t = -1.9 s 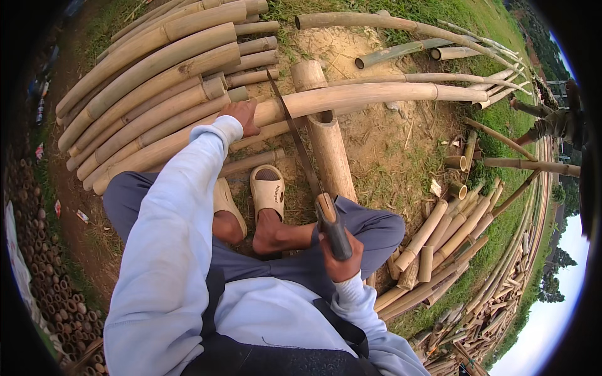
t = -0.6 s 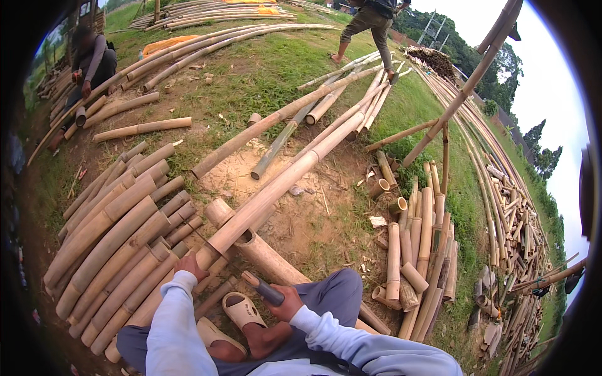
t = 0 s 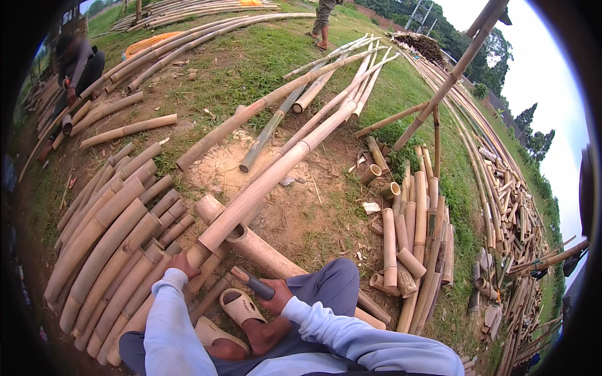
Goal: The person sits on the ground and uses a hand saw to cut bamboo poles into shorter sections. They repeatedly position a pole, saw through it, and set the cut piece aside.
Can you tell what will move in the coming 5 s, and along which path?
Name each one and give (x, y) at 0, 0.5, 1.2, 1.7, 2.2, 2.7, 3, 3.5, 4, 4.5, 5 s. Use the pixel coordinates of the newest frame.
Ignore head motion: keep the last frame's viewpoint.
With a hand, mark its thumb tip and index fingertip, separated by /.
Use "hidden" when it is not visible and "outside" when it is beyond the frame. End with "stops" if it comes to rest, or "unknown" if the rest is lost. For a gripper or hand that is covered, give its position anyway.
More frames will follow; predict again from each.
hand saw with wooden handle: (229, 267) (233, 274) (250, 285) (250, 285) (243, 280) (238, 276) (219, 257) (223, 257) (220, 258) (228, 264) (231, 268)
long pale bamboo pole: (286, 163) (284, 160) (276, 165) (277, 162) (271, 168) (272, 167) (266, 174) (254, 191) (249, 193) (249, 194) (245, 196)
right hand: (256, 294)/(254, 288) (260, 306)/(258, 296) (283, 320)/(279, 309) (288, 324)/(287, 315) (280, 317)/(279, 309) (272, 311)/(270, 298) (247, 288)/(250, 283) (253, 288)/(255, 285) (251, 288)/(253, 285) (258, 295)/(257, 289) (265, 300)/(264, 294)

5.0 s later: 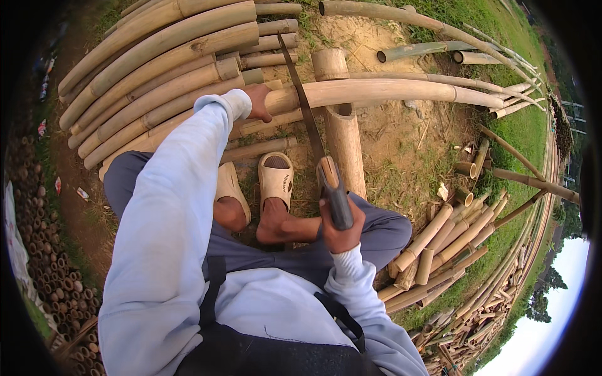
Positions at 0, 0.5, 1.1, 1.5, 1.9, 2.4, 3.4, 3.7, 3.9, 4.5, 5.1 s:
hand saw with wooden handle: (315, 143) (315, 138) (309, 125) (311, 114) (324, 187) (332, 191) (422, 175) (458, 188) (449, 182) (425, 176) (421, 174)
long pale bamboo pole: (395, 89) (401, 90) (398, 89) (398, 91) (396, 91) (399, 102) stops
short tan bamboo section: (188, 122) (187, 123) (185, 121) (187, 121) (185, 129) (184, 116) (182, 119) (186, 123) (187, 120) (160, 66) outside
left hand: (267, 121)/(265, 97) (268, 119)/(264, 97) (266, 116)/(261, 95) (270, 116)/(266, 93) (267, 120)/(261, 101) (263, 105)/(257, 85) (259, 106)/(261, 76) (257, 118)/(260, 91) (249, 120)/(253, 94) (225, 52)/(244, 15) outside
right hand: (323, 204)/(327, 197) (320, 198)/(325, 191) (313, 181)/(318, 178) (316, 166)/(321, 165) (329, 243)/(333, 237) (340, 262)/(346, 252) (407, 236)/(404, 239) (426, 203)/(429, 204) (415, 171)/(428, 175) (393, 169)/(405, 175) (390, 173)/(401, 176)

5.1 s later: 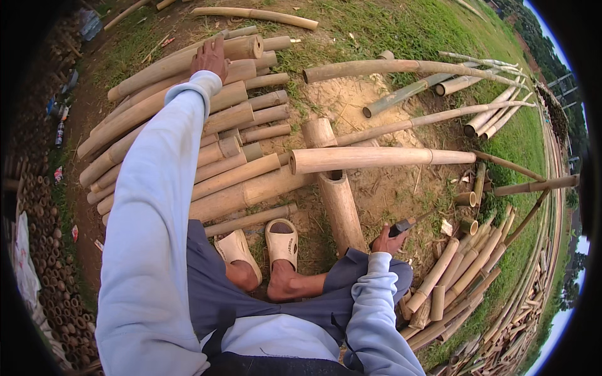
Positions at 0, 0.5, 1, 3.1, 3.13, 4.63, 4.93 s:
hand saw with wooden handle: (417, 220) (408, 218) (402, 218) hidden hidden (398, 220) (400, 221)
long pale bamboo pole: (386, 156) (408, 159) (352, 158) (244, 196) (245, 195) (276, 170) (244, 178)
short tan bamboo section: (181, 63) (154, 91) stops
left hand: (222, 60)/(221, 39) (317, 178)/(304, 150) (251, 177)/(246, 150) (166, 215)/(172, 222) (168, 213)/(174, 220) (254, 192)/(254, 166) (237, 192)/(238, 166)
right hand: (387, 225)/(399, 225) (370, 224)/(386, 221) (370, 222)/(381, 214) (290, 191)/(274, 175) (291, 191)/(274, 174) (366, 227)/(374, 222) (366, 226)/(379, 220)

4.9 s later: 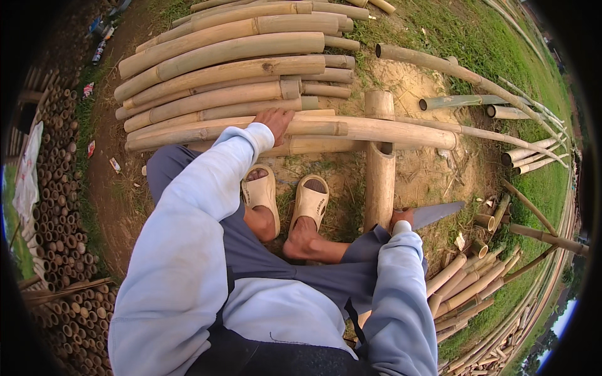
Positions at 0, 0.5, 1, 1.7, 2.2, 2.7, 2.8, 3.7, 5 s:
hand saw with wooden handle: (423, 216) (423, 214) (429, 214) (449, 200) (366, 170) (361, 175) (359, 197) (362, 141) (360, 210)
long pale bamboo pole: (292, 126) (277, 124) (298, 120) (311, 121) stops
right hand: (391, 211)/(404, 209) (391, 210)/(406, 210) (395, 211)/(406, 211) (417, 253)/(429, 247) (356, 227)/(364, 228) (350, 233)/(356, 227) (349, 249)/(356, 240) (352, 196)/(357, 195) (349, 266)/(356, 256)

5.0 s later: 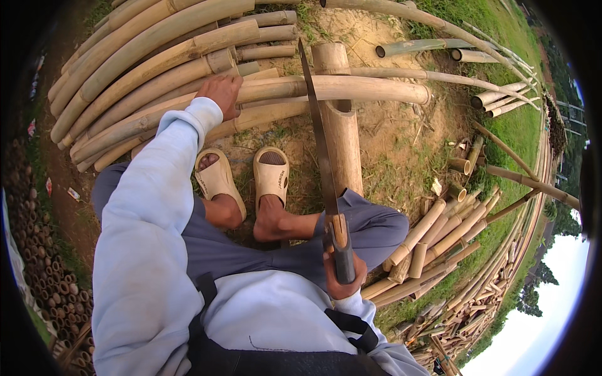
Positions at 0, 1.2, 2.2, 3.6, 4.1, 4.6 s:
hand saw with wooden handle: (327, 183) (328, 188) (316, 91) (320, 104) (317, 96) (317, 95)
left hand: (235, 110)/(234, 86) (235, 111)/(235, 86) (238, 118)/(243, 74) (289, 94)/(291, 82) (298, 106)/(289, 84) (231, 81)/(221, 82)
right hand: (325, 246)/(330, 234) (328, 249)/(333, 234) (313, 146)/(317, 141) (319, 176)/(323, 169) (315, 154)/(318, 147) (315, 151)/(319, 151)

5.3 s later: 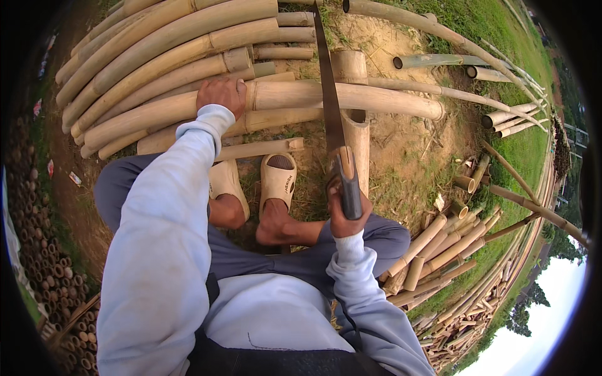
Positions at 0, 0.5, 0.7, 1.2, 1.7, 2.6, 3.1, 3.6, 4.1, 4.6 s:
hand saw with wooden handle: (335, 132) (335, 170) (327, 110) (331, 101) (327, 108) (322, 115) (337, 209) (325, 117) (337, 197) (325, 100)
right hand: (332, 199)/(336, 194) (335, 230)/(338, 222) (323, 174)/(327, 171) (324, 166)/(328, 163) (315, 163)/(321, 155) (314, 166)/(320, 159) (335, 276)/(340, 263) (312, 162)/(317, 161) (335, 265)/(341, 250) (311, 151)/(317, 146)

